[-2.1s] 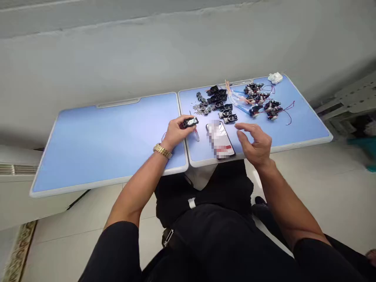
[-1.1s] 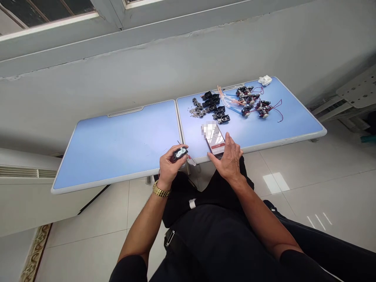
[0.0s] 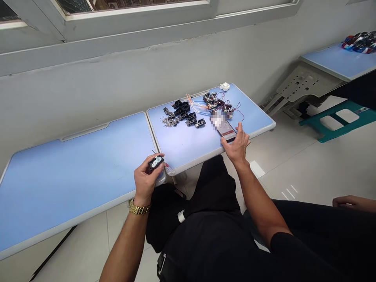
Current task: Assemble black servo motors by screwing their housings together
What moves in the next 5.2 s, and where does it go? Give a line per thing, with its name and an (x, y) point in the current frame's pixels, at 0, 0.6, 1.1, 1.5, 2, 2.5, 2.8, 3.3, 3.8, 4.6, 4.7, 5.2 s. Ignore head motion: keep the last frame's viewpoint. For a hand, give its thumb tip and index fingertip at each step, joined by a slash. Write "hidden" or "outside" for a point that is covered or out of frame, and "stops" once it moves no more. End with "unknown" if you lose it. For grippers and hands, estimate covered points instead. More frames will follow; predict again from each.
black servo motor body with white gears: (155, 163) (161, 153) (158, 154) (158, 154) (159, 147) (160, 148) (160, 149) (158, 147) (159, 146) (159, 146) (159, 144) (157, 143)
small screwdriver with clear and red handle: (167, 166) (171, 157) (175, 138) (178, 139) (177, 140) (175, 143) (175, 144) (175, 147) (176, 147) (175, 146) (174, 144) (172, 142)
left hand: (164, 164)/(162, 157) (169, 154)/(166, 147) (165, 154)/(160, 147) (167, 154)/(161, 147) (169, 148)/(167, 142) (168, 150)/(168, 142) (168, 151)/(168, 142) (166, 149)/(166, 141) (167, 149)/(167, 141) (167, 149)/(167, 140) (167, 146)/(167, 138) (165, 147)/(165, 136)
right hand: (223, 139)/(239, 123) (168, 153)/(163, 154) (177, 141)/(175, 143) (178, 140)/(178, 142) (176, 142)/(178, 145) (175, 146)/(175, 148) (174, 147)/(175, 148) (193, 134)/(196, 123) (179, 148)/(178, 146) (176, 148)/(175, 143) (175, 149)/(173, 145) (175, 146)/(175, 147)

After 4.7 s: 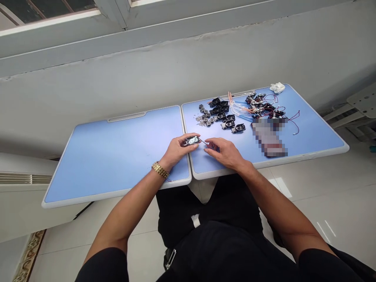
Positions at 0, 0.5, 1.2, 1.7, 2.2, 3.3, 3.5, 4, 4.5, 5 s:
black servo housing cover: (239, 128) (239, 128) (239, 128) (239, 128) (236, 128) (212, 136) (205, 129) (192, 137) (193, 138) (194, 139)
right hand: (205, 150)/(204, 145) (206, 146)/(205, 147) (206, 147)/(205, 146) (210, 145)/(210, 147) (231, 131)/(230, 123) (212, 141)/(211, 131) (206, 135)/(206, 126) (195, 141)/(193, 134) stops

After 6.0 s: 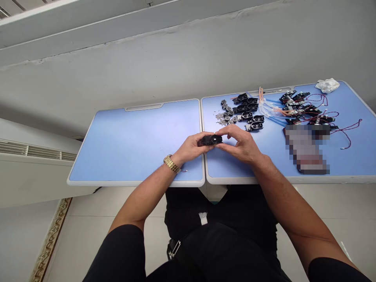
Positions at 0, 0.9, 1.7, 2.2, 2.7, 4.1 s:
small screwdriver with clear and red handle: hidden hidden hidden (227, 146) (240, 136) (244, 136)
left hand: (214, 148)/(216, 137) (212, 141)/(217, 141) (215, 151)/(215, 136) (214, 148)/(214, 139) (210, 144)/(213, 135) (209, 142)/(210, 133)
right hand: (216, 145)/(215, 137) (216, 145)/(214, 139) (217, 145)/(214, 139) (224, 150)/(230, 147) (242, 138)/(241, 137) (246, 137)/(246, 137)

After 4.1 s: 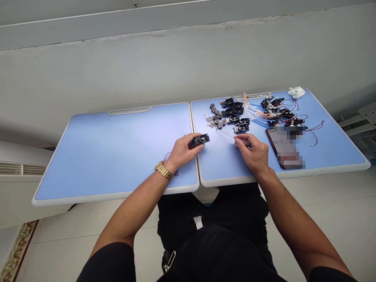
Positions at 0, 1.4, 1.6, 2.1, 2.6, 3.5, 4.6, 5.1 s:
black servo motor body with white gears: (197, 143) (198, 143) (200, 144) (213, 144) (216, 140) (215, 137) (202, 145) (203, 147)
black servo housing cover: (202, 139) (203, 140) (205, 140) (218, 143) (220, 138) (219, 136) (207, 143) (208, 144)
left hand: (202, 146)/(202, 136) (202, 147)/(204, 137) (204, 147)/(206, 138) (216, 149)/(219, 142) (220, 143)/(221, 136) (220, 141)/(219, 135) (207, 151)/(211, 139) (208, 151)/(212, 140)

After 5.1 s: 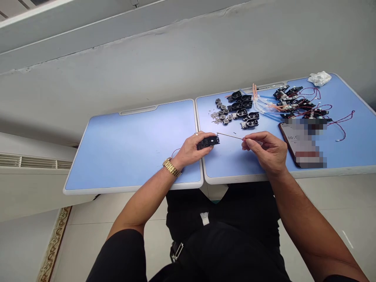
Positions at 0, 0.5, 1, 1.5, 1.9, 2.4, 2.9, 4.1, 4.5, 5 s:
black servo motor body with white gears: (206, 143) (205, 140) (206, 140) (205, 140) (206, 140) (206, 140) (206, 140) (208, 137) (209, 137) (207, 135)
small screwdriver with clear and red handle: (243, 139) (234, 144) (228, 145) (228, 145) (228, 145) (228, 145) (228, 145) (234, 145) (242, 134) (231, 123)
black servo housing cover: (212, 140) (211, 137) (212, 137) (213, 137) (213, 137) (213, 137) (213, 137) (213, 134) (214, 134) (211, 131)
left hand: (211, 148)/(216, 137) (214, 145)/(212, 135) (215, 146)/(213, 134) (215, 146)/(213, 134) (215, 145)/(212, 134) (215, 146)/(212, 134) (215, 146)/(213, 134) (209, 145)/(212, 130) (209, 144)/(213, 129) (208, 142)/(210, 127)
right hand: (245, 140)/(245, 139) (236, 145)/(236, 144) (230, 147)/(229, 146) (229, 147)/(228, 145) (229, 147)/(229, 146) (230, 148)/(229, 146) (229, 148)/(229, 146) (235, 147)/(234, 146) (241, 136)/(244, 132) (234, 116)/(232, 122)

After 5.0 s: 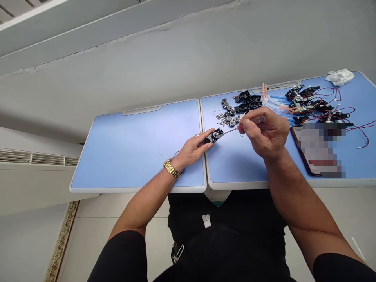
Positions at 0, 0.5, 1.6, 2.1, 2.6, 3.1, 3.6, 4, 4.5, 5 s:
small screwdriver with clear and red handle: (239, 128) (233, 134) (227, 133) (222, 133) (216, 134) (217, 136) stops
left hand: (213, 146)/(216, 130) (214, 146)/(217, 131) (215, 148)/(220, 134) stops
right hand: (243, 121)/(241, 126) (236, 130)/(235, 135) (218, 136)/(235, 141) (217, 136)/(230, 136) (215, 135)/(227, 137) (218, 132)/(229, 137) (214, 137)/(225, 138) (218, 135)/(224, 139) (222, 135)/(224, 135) (219, 136)/(221, 134)

